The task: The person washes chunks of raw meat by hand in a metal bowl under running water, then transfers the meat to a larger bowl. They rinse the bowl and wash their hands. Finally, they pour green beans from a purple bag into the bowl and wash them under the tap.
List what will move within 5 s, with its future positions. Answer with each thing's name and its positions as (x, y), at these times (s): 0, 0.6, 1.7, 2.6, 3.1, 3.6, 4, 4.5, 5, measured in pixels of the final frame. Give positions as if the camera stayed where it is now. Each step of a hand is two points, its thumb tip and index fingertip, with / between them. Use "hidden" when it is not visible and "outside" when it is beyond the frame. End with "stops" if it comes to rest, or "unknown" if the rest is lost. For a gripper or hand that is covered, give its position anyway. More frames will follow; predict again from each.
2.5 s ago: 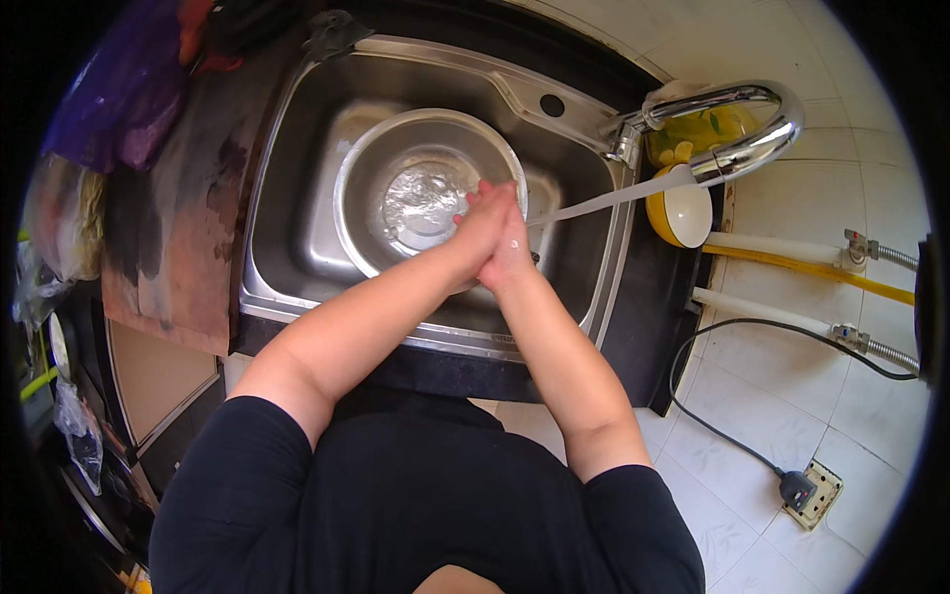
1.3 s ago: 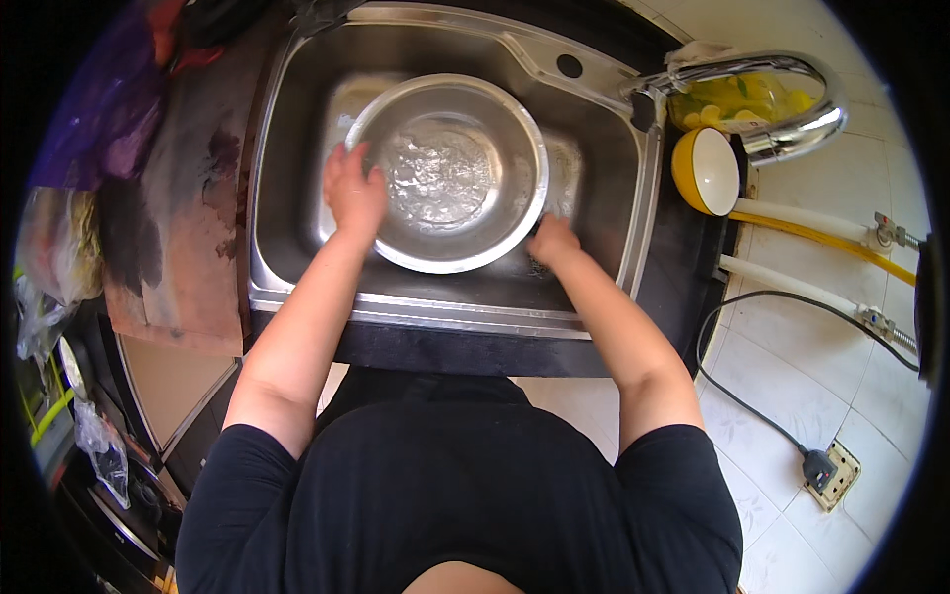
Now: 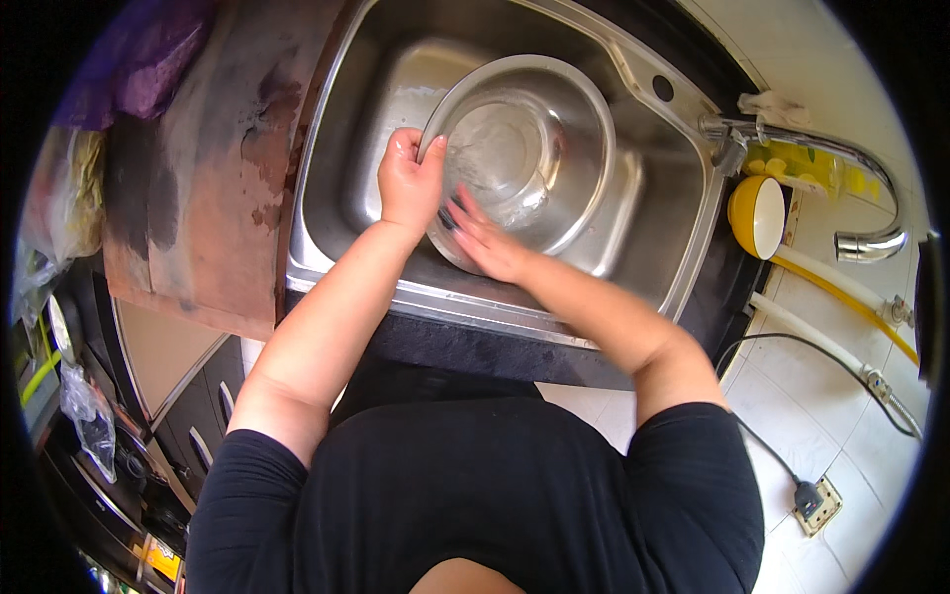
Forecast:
large steel bowl: (514, 160) (528, 195) (517, 175) (589, 148) (542, 196) (572, 179) (566, 173) (539, 206) (523, 192)
steel wool scrubber: (450, 212) hidden (535, 230) (673, 212) stops
left hand: (443, 142)/(428, 142) (430, 144)/(431, 130) (444, 148)/(429, 120) (495, 195)/(477, 200) (433, 163)/(411, 139) (481, 191)/(473, 153) (581, 269)/(576, 247) (449, 146)/(441, 128) (412, 184)/(415, 156)
right hand: (466, 226)/(459, 191) (457, 128)/(479, 119) (533, 246)/(525, 227) (615, 189)/(645, 169) (606, 244)/(600, 227) (635, 250)/(640, 217) (618, 246)/(626, 215) (615, 256)/(616, 245) (618, 221)/(612, 206)

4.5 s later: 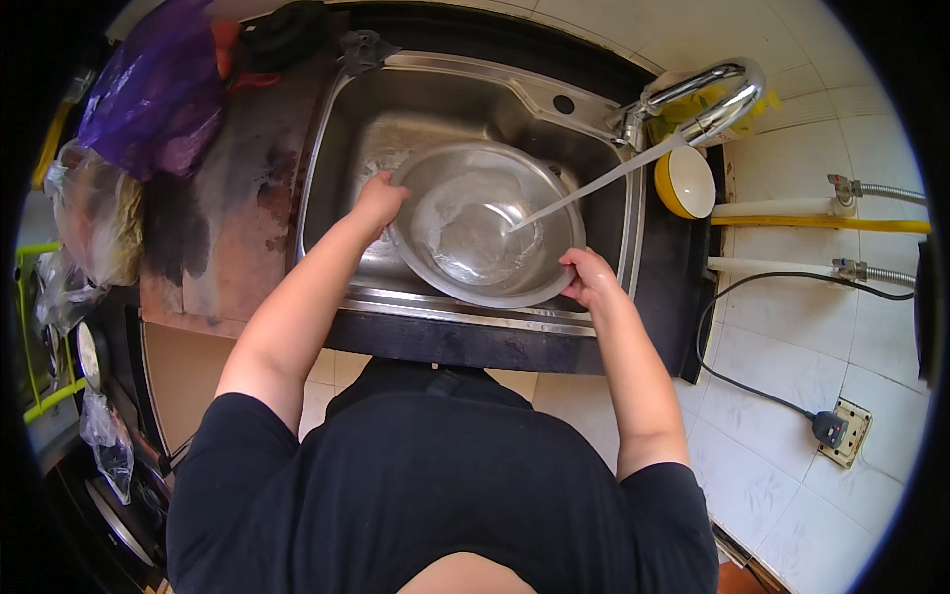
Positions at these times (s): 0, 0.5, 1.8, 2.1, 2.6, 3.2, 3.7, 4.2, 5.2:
large steel bowl: (485, 224) (462, 208) (467, 211) (500, 179) (490, 193) (484, 220) (489, 200) (481, 143) (493, 217)
left hand: (409, 191)/(403, 179) (379, 214)/(380, 196) (379, 192)/(370, 179) (514, 274)/(511, 258) (480, 237)/(461, 195) (399, 169)/(395, 172) (408, 196)/(406, 178) (392, 217)/(379, 232) (399, 225)/(401, 229)
right hand: (562, 255)/(563, 247) (553, 222)/(548, 213) (537, 244)/(527, 242) (552, 229)/(557, 204) (544, 238)/(550, 223) (561, 247)/(559, 249) (573, 223)/(569, 212) (498, 161)/(491, 161) (571, 232)/(581, 189)

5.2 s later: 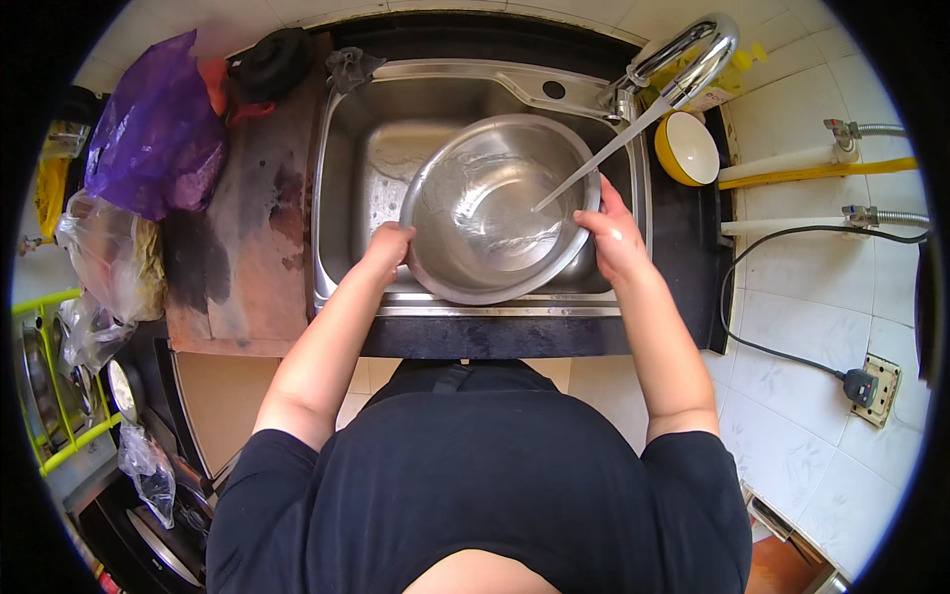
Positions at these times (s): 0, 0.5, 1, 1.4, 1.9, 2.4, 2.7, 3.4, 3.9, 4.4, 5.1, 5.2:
large steel bowl: (499, 209) (436, 152) (457, 180) (468, 200) (451, 216) stops
purple plastic bag: (154, 131) (154, 131) (154, 131) (154, 131) (154, 131) (154, 131) (189, 122) (179, 147) (449, 204) (562, 241) (530, 274) (530, 278)
shelled green beans: hidden hidden hidden hidden hidden hidden hidden (252, 199) (546, 311) (599, 363) (462, 282) (447, 285)
left hand: (413, 229)/(416, 233) (440, 156)/(466, 155) (384, 206)/(386, 208) (392, 212)/(387, 215) (378, 244)/(352, 214) (153, 146)/(98, 142) (160, 128)/(151, 121) unknown
right hand: (578, 215)/(583, 172) (521, 237)/(467, 207) (533, 211)/(533, 203) (546, 220)/(554, 208) (524, 222)/(520, 217) (509, 227)/(506, 223) (438, 240)/(437, 235) (344, 245)/(345, 244) (662, 325)/(631, 341) (731, 352)/(710, 367) (682, 249)/(669, 291) (664, 237)/(646, 275)

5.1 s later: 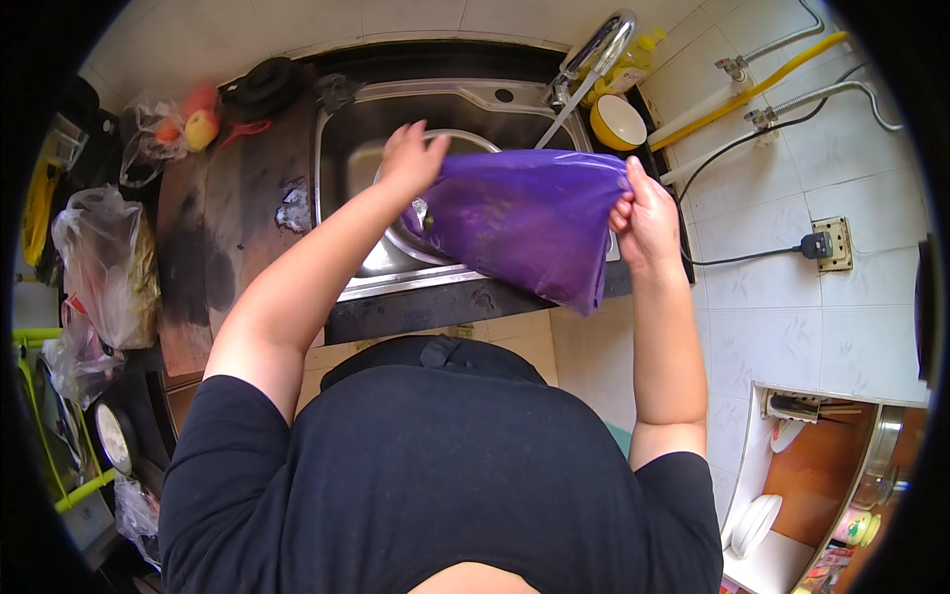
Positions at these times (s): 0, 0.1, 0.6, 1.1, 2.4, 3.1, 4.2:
purple plastic bag: (522, 220) (525, 222) (514, 203) (459, 158) (448, 136) (389, 116) (389, 115)
shelled green beans: (475, 223) (460, 230) (439, 211) stops
left hand: (445, 136)/(420, 120) (521, 163)/(518, 119) (527, 139)/(537, 132) (410, 78)/(418, 73) (336, 65)/(347, 59) (259, 79)/(272, 66) (263, 85)/(270, 75)
right hand: (632, 158)/(633, 189) (618, 153)/(613, 182) (575, 269)/(599, 242) (558, 186)/(566, 174) (490, 209)/(495, 199) (536, 123)/(527, 115) (524, 58)/(520, 56)

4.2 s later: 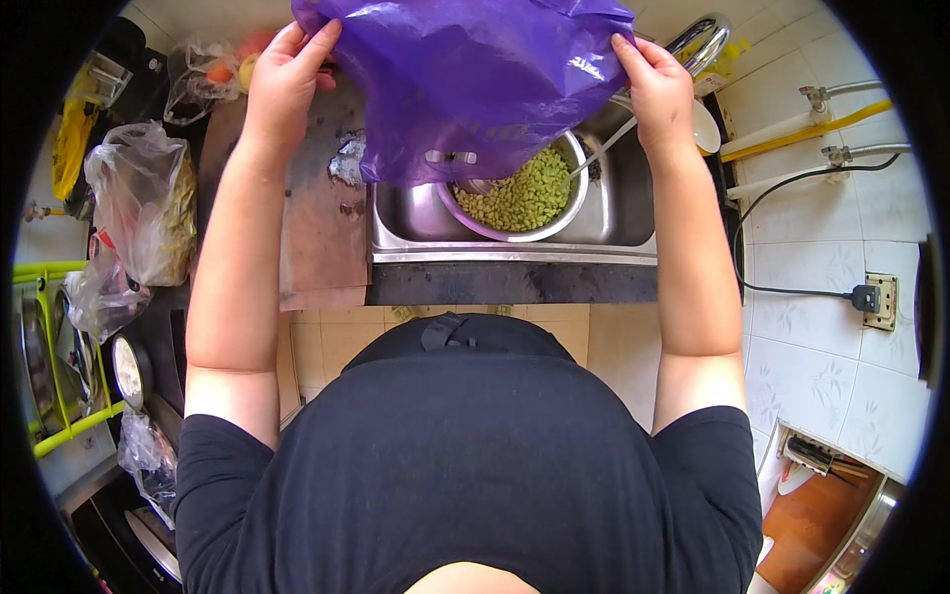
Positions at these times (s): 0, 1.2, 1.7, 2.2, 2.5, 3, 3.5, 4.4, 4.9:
purple plastic bag: (468, 74) (270, 136) stops
small steel bowl: (475, 183) (484, 168) (485, 159) (516, 163) (551, 160) (548, 169) (430, 116) hidden hidden
left hand: (324, 28)/(333, 19) (326, 198)/(302, 183) unknown
right hand: (616, 40)/(611, 37) (485, 133)/(496, 137) (499, 150)/(507, 150) (548, 179)/(546, 174) (577, 215)/(572, 210) (583, 208)/(577, 199) (483, 147)/(474, 133) (504, 202)/(491, 184) (514, 157)/(518, 160)

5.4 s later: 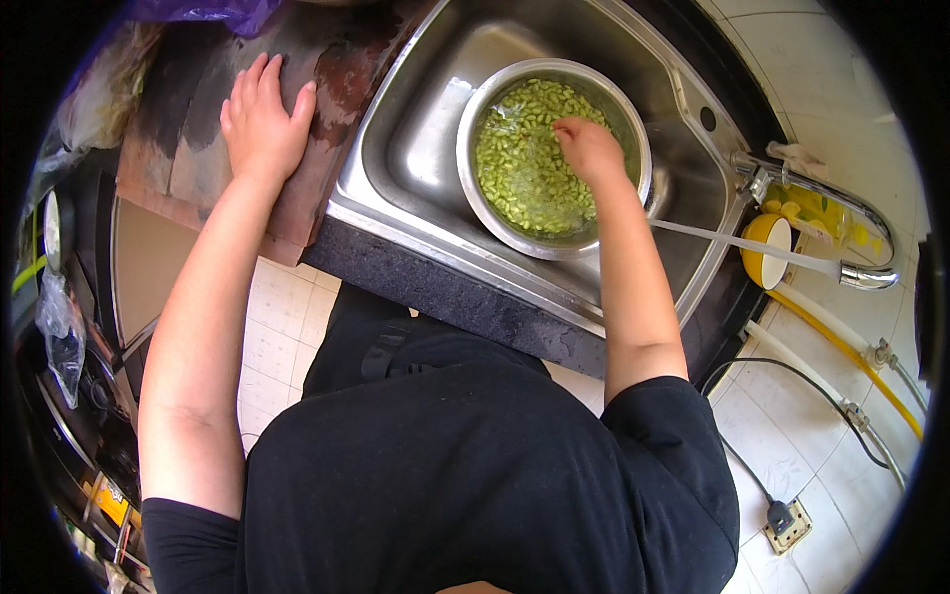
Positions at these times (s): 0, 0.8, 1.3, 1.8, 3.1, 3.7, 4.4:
right hand: (554, 141)/(556, 125) (565, 137)/(547, 140) (551, 170)/(546, 176) (515, 147)/(517, 136) (568, 171)/(555, 154) (559, 125)/(581, 127) (570, 136)/(530, 132)

